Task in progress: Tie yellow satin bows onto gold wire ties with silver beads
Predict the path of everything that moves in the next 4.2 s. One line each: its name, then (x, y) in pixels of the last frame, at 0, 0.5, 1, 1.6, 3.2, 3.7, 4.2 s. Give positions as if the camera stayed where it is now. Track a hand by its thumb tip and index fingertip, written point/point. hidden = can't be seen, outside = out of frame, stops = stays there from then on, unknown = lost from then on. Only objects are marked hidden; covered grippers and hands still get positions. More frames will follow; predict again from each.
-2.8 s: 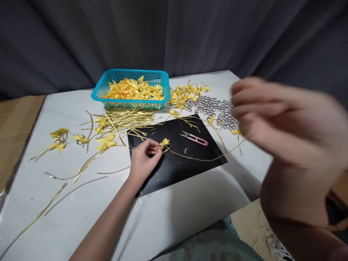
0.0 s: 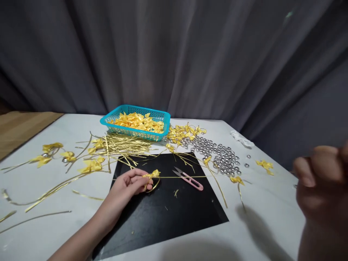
yellow satin bow on gold wire loop: (154, 175) (160, 180) (164, 184) (161, 185) stops
long thin yellow thread: hidden (178, 208) (173, 205) (168, 202) hidden hidden hidden
left hand: (153, 175)/(150, 178) (158, 181)/(156, 182) (163, 187)/(161, 185) (164, 189)/(160, 187) (160, 187)/(154, 191) stops

